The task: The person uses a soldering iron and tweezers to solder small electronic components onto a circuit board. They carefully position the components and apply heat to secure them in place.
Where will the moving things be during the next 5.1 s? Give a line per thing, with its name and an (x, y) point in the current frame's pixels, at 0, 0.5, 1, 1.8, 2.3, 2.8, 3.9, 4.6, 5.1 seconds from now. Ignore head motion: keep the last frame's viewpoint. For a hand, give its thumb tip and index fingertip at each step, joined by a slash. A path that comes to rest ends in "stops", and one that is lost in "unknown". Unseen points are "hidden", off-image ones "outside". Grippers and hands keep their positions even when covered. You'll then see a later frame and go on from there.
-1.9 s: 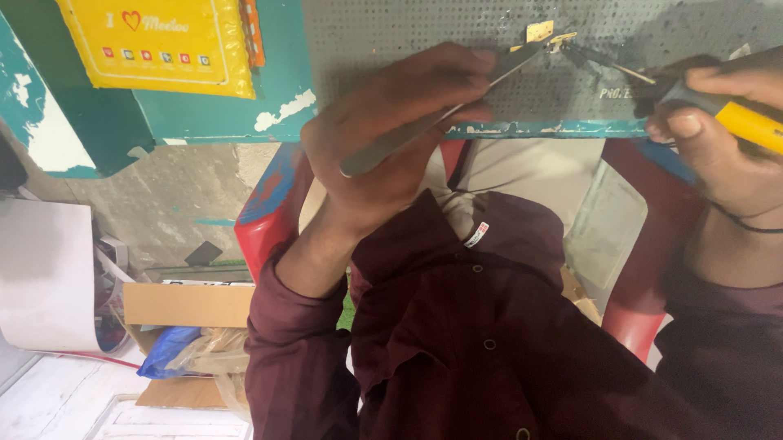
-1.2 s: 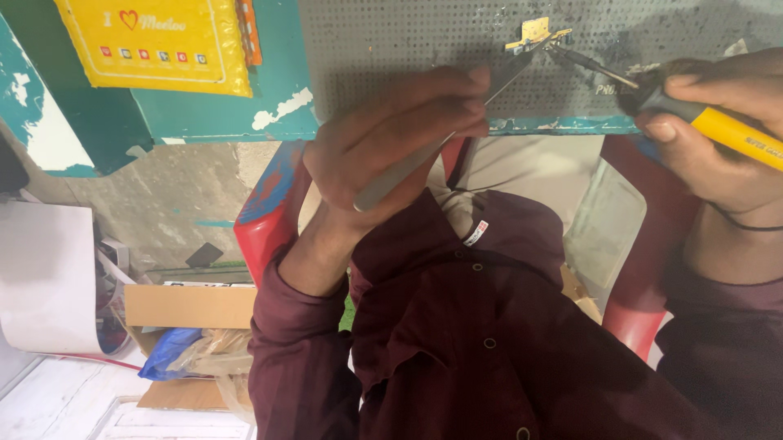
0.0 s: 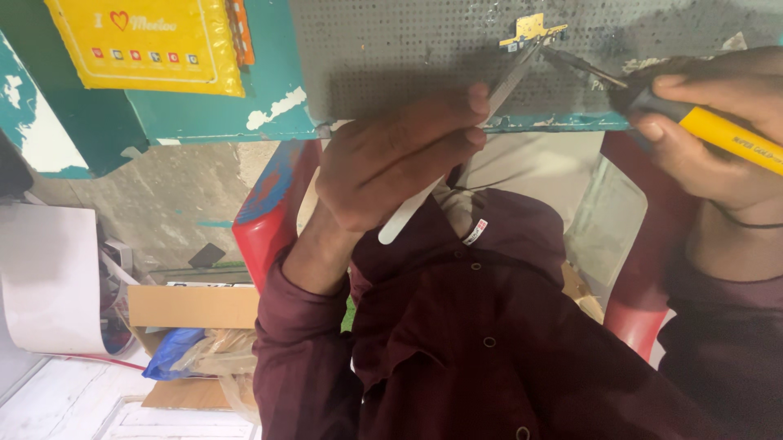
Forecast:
yellow-handled soldering iron: (688, 117) (684, 119) (681, 116) (680, 118) (685, 117) (680, 122) (678, 117) (665, 152) (679, 128)
metal tweezers: (465, 138) (472, 146) (473, 147) (461, 145) (459, 140) (468, 141) (448, 139) hidden hidden
left hand: (473, 140)/(471, 126) (483, 152)/(481, 142) (483, 152)/(486, 143) (482, 138)/(470, 134) (481, 137)/(464, 132) (484, 142)/(480, 127) (458, 124)/(447, 123) outside/(256, 33) (361, 43)/(355, 45)
right hand: (651, 123)/(670, 92) (647, 125)/(665, 92) (647, 120)/(665, 88) (637, 116)/(660, 87) (648, 123)/(663, 92) (638, 125)/(664, 96) (642, 124)/(666, 92) (639, 147)/(661, 127) (641, 132)/(665, 104)

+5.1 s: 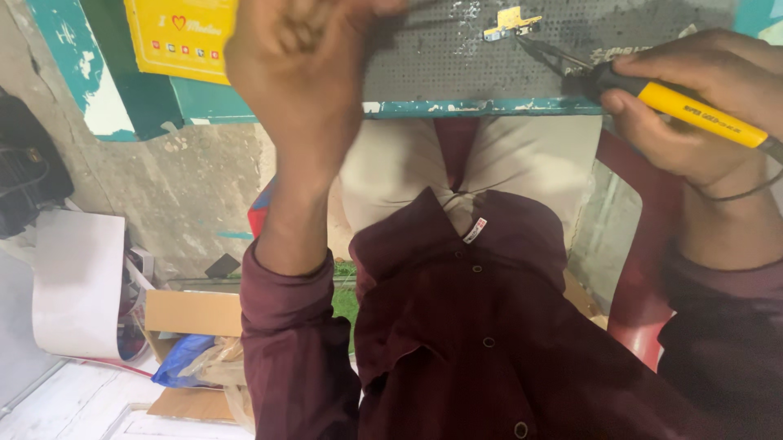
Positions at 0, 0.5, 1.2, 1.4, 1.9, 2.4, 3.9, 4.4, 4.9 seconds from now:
yellow-handled soldering iron: (646, 93) (664, 87) (688, 99) (685, 101) (683, 99) (685, 99) (699, 99) (691, 99) (683, 93)
metal tweezers: hidden (418, 53) (414, 34) (414, 32) (417, 26) (416, 20) (416, 29) (407, 32) (406, 33)
small gold and blue circuit board: (511, 23) (511, 23) (524, 5) (520, 3) outside outside outside outside outside
left hand: outside (422, 51)/(417, 25) (424, 35)/outside (429, 40)/(417, 1) (442, 33)/outside (443, 26)/outside (437, 42)/(418, 0) (433, 44)/outside (434, 44)/(408, 1)
right hand: (614, 101)/(631, 71) (631, 99)/(653, 69) (650, 104)/(669, 79) (648, 109)/(669, 83) (642, 106)/(669, 78) (643, 105)/(668, 76) (652, 103)/(684, 79) (646, 103)/(675, 74) (640, 97)/(668, 67)

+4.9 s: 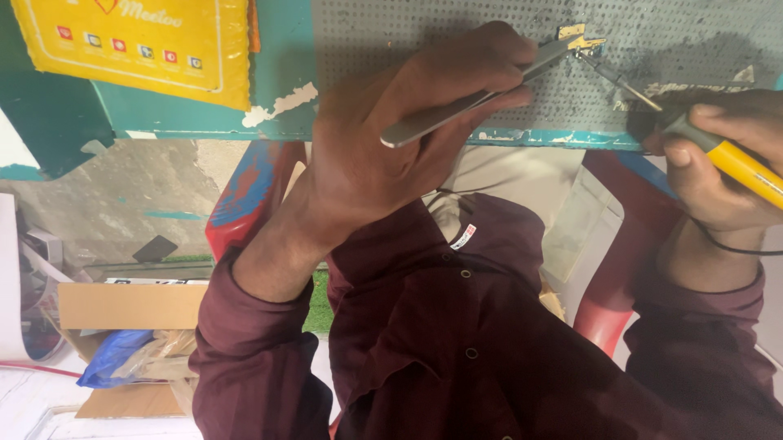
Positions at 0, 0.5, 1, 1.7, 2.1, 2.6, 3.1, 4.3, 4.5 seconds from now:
yellow-handled soldering iron: (716, 149) (716, 150) (754, 145) (770, 126) (775, 130) (748, 133) (731, 145) (711, 152) (706, 156)
metal tweezers: (482, 93) (484, 91) (484, 129) (517, 138) (531, 151) (518, 160) (498, 170) (523, 200) (523, 200)
small gold and blue circuit board: (574, 38) (576, 36) (587, 42) (593, 49) (606, 62) (595, 85) (576, 100) (569, 109) (570, 113)
left hand: (510, 105)/(503, 62) (515, 104)/(507, 60) (513, 122)/(523, 99) (507, 140)/(535, 114) (519, 145)/(554, 138) (519, 151)/(548, 152) (519, 164)/(514, 164) (511, 198)/(528, 200) (512, 204)/(530, 199)
right hand: (671, 144)/(705, 118) (670, 144)/(708, 115) (712, 146)/(741, 109) (754, 139)/(762, 99) (741, 132)/(766, 91) (712, 130)/(745, 103) (697, 139)/(732, 114) (675, 146)/(700, 127) (671, 150)/(697, 129)

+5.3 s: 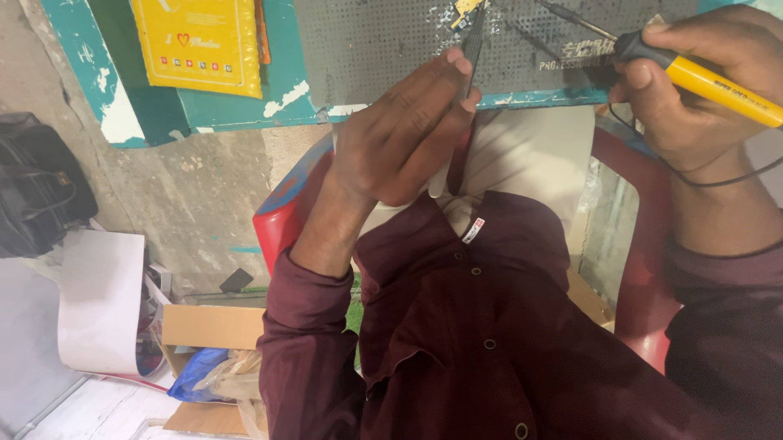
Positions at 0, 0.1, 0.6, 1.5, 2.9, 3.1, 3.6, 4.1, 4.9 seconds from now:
yellow-handled soldering iron: (673, 66) (674, 66) (671, 65) (674, 68) (679, 69) (679, 69) (677, 69) (680, 69) (693, 68)
metal tweezers: (462, 98) (463, 97) (469, 95) (446, 86) (464, 119) (464, 116) (467, 120) (461, 107) (361, 81)
small gold and blue circuit board: (467, 9) (467, 7) (465, 8) (468, 3) (470, 13) (469, 11) (466, 11) (466, 6) (474, 44)
left hand: (463, 102)/(458, 98) (464, 101)/(460, 96) (465, 100)/(464, 94) (443, 94)/(452, 69) (467, 116)/(468, 122) (464, 115)/(468, 122) (463, 113)/(477, 120) (460, 109)/(468, 107) (373, 79)/(345, 65)
right hand: (635, 70)/(652, 43) (633, 69)/(652, 42) (634, 68)/(651, 44) (638, 73)/(654, 47) (645, 73)/(669, 46) (646, 75)/(669, 49) (647, 77)/(667, 49) (651, 80)/(666, 52) (659, 80)/(681, 49)

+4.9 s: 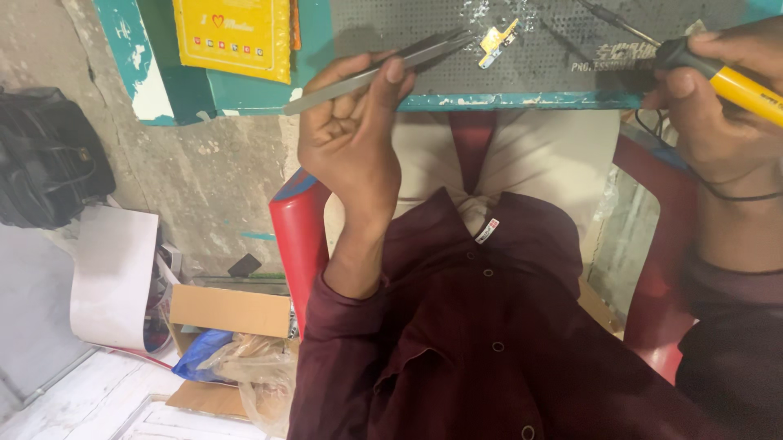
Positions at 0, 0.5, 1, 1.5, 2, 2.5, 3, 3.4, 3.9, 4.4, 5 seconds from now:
yellow-handled soldering iron: (717, 76) (721, 76) (717, 73) (717, 75) (718, 75) (718, 75) (720, 79) (735, 73) (736, 72) (741, 77) (744, 75)
metal tweezers: (382, 72) (442, 116) (385, 70) (383, 57) (390, 52) (406, 66) (484, 125) (496, 125) (457, 96) (418, 19) (397, 35)
small gold and blue circuit board: (495, 42) (495, 42) (495, 42) (495, 42) (499, 42) (507, 46) (493, 29) (508, 31) (511, 31) stops
left hand: (393, 71)/(367, 56) (463, 104)/(445, 95) (404, 69)/(378, 57) (394, 54)/(372, 40) (403, 50)/(379, 28) (423, 68)/(401, 57) (470, 126)/(484, 130) (492, 119)/(508, 119) (486, 103)/(481, 81) (417, 24)/(430, 16) (402, 20)/(418, 13)
right hand: (681, 87)/(705, 57) (682, 88)/(705, 57) (680, 88)/(702, 55) (678, 89)/(699, 58) (679, 86)/(701, 56) (679, 87)/(700, 55) (682, 88)/(704, 59) (695, 89)/(717, 59) (699, 86)/(720, 57) (703, 93)/(724, 58) (706, 91)/(726, 59)

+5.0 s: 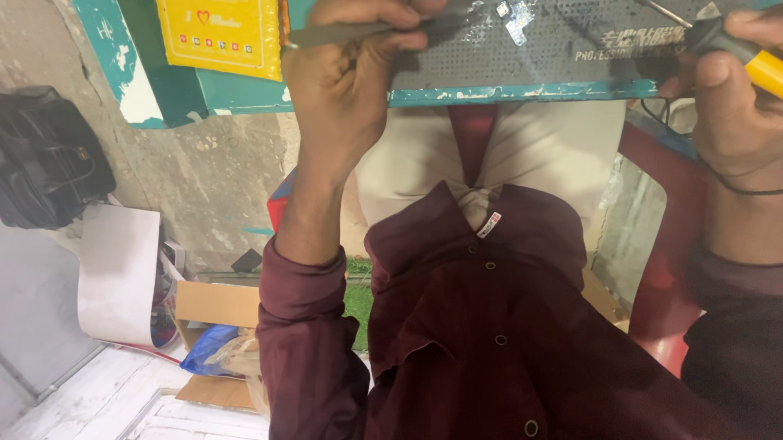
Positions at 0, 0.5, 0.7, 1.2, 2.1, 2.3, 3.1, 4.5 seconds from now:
yellow-handled soldering iron: (752, 61) (753, 61) (750, 57) (754, 59) (726, 96) (721, 84) (699, 46) (698, 47)
metal tweezers: (385, 29) (406, 17) (401, 38) (431, 81) (455, 61) (449, 53) (423, 36) (417, 40)
small gold and blue circuit board: (513, 21) (513, 15) (514, 14) outside stops
left hand: (390, 14)/(406, 5) (398, 13)/(419, 4) (404, 28)/(411, 24) (435, 80)/(437, 72) (475, 62)/(457, 40) (471, 57)/(454, 31) (438, 44)/(422, 18) (430, 53)/(416, 16)
right hand: (712, 79)/(734, 44) (709, 77)/(734, 43) (709, 76)/(732, 41) (712, 75)/(739, 40) (697, 90)/(714, 72) (677, 83)/(698, 61) (650, 50)/(687, 16) (650, 48)/(684, 18)

